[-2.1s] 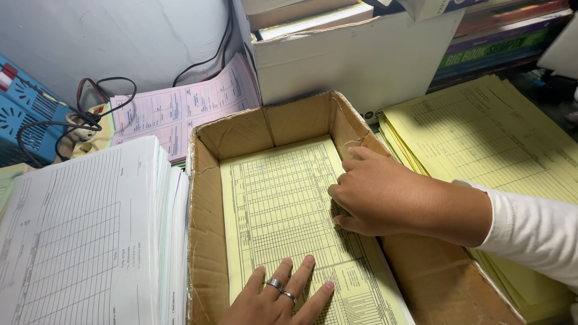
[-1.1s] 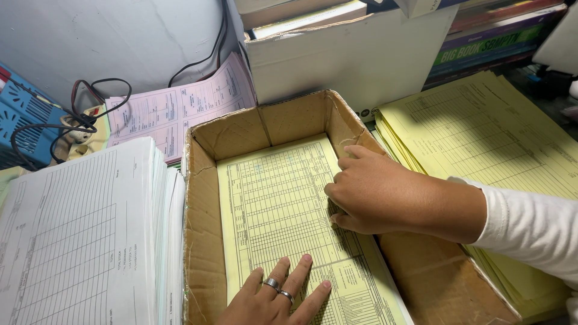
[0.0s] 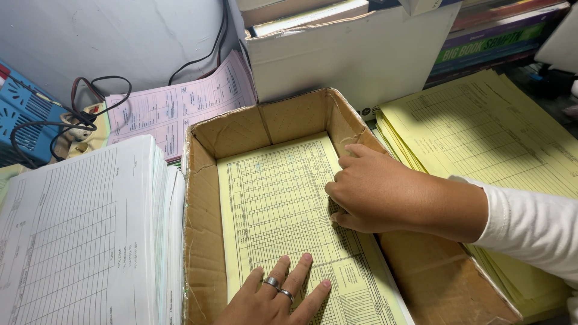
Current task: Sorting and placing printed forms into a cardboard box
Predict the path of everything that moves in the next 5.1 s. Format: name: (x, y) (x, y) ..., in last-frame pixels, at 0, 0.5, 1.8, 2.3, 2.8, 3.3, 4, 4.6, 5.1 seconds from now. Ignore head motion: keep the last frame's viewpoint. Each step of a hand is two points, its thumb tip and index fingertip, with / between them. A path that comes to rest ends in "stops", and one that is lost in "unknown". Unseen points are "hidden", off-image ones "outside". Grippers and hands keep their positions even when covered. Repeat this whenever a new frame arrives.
left hand: (309, 314)/(326, 282) (311, 317)/(326, 281) (308, 306)/(329, 284) (310, 308)/(329, 284) (310, 308)/(329, 284) (311, 314)/(328, 283) (308, 311)/(328, 284) outside/(336, 293) (302, 305)/(315, 274)
right hand: (334, 222)/(351, 199) (334, 222)/(350, 199) (334, 222)/(352, 199) (334, 222)/(352, 200) (333, 222)/(352, 199) (334, 221)/(351, 199) (334, 222)/(351, 199) (334, 238)/(350, 210) (365, 281)/(359, 273)

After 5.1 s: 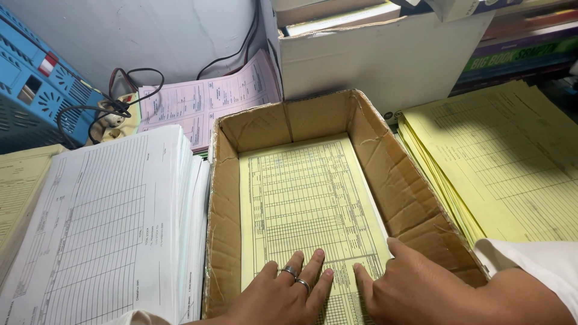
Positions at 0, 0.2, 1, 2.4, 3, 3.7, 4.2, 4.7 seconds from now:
left hand: (315, 300)/(329, 271) (314, 300)/(329, 271) (310, 297)/(329, 271) (309, 298)/(328, 272) (320, 309)/(339, 286) (311, 300)/(328, 267) stops
right hand: (379, 282)/(373, 274) (379, 287)/(356, 266) (377, 290)/(355, 267) (376, 291)/(354, 267) (377, 293)/(386, 307) (365, 297)/(336, 279) (364, 300)/(331, 280) (361, 302)/(330, 285)

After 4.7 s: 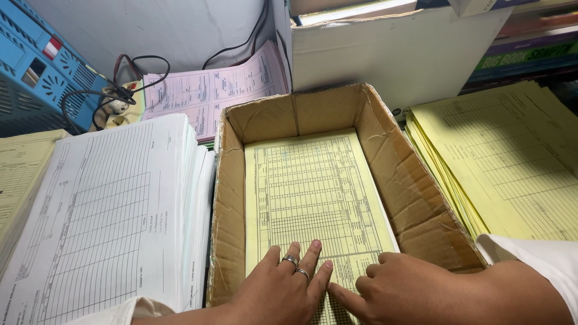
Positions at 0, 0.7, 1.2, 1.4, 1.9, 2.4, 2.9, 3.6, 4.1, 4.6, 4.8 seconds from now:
white ruled form: (106, 220) (106, 220) (106, 220) (106, 220) (106, 220) (106, 220) (106, 220) (106, 220) (106, 220) (106, 220) (104, 234)
left hand: (316, 292)/(329, 261) (315, 291)/(328, 262) (315, 292)/(329, 262) (315, 291)/(329, 261) (314, 290)/(328, 262) (314, 291)/(328, 262) (314, 291)/(328, 262) (317, 316)/(336, 290) outside outside outside
right hand: (365, 297)/(335, 280) (365, 298)/(334, 279) (365, 300)/(333, 279) (363, 301)/(333, 279) (365, 302)/(333, 279) (364, 304)/(333, 279) (365, 302)/(333, 279) outside/(398, 312) (171, 237)/(166, 223) (192, 218)/(145, 225) (194, 246)/(150, 239)

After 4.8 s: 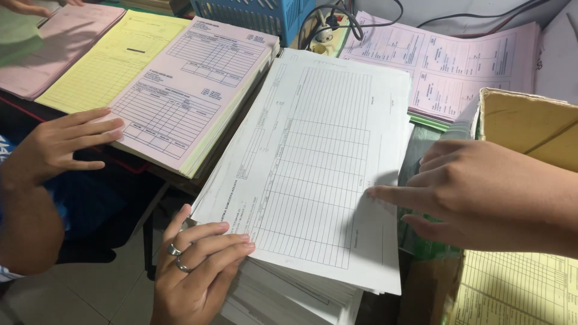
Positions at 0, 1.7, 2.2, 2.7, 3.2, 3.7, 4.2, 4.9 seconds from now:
white ruled form: (314, 161) outside outside outside (561, 292) (548, 285) outside outside
left hand: (241, 249)/(250, 246) outside outside outside outside outside/(440, 315) outside outside

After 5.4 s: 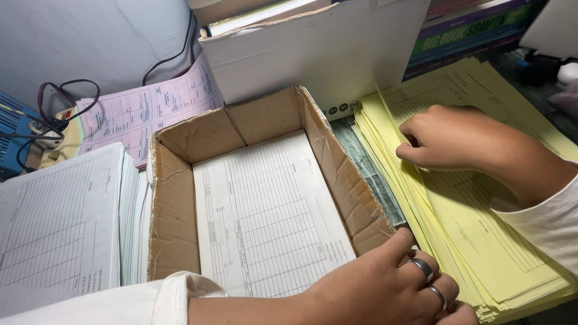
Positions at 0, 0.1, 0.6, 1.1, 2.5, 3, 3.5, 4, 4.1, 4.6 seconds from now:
yellow ruled form: (483, 181) (486, 180) (495, 175) (512, 167) (227, 269) (255, 269) stops
open brown cardboard box: (273, 218) (273, 218) (273, 218) (273, 218) (273, 218) (273, 218) (273, 218) (271, 242) (271, 240) (281, 221)
left hand: (442, 296)/(436, 288) (435, 295)/(433, 284) (450, 248)/(495, 210) (439, 174)/(471, 165) (145, 263)/(152, 221) outside/(234, 313) outside/(244, 311) outside/(223, 315) outside outside
right hand: (405, 148)/(431, 155) (406, 147)/(432, 153) (389, 119)/(438, 128) (414, 102)/(451, 139) outside/(285, 313) outside (358, 324)/(285, 305) (384, 267)/(369, 202) (373, 278)/(362, 201) (218, 263)/(233, 227)

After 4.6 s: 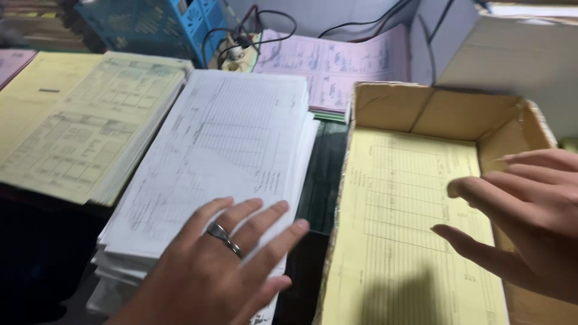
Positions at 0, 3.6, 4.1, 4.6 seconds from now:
white ruled form with scribbles: (221, 162) hidden (421, 225) (421, 225)
right hand: (435, 227)/(462, 203) outside (520, 185)/(491, 169) (533, 204)/(513, 181)

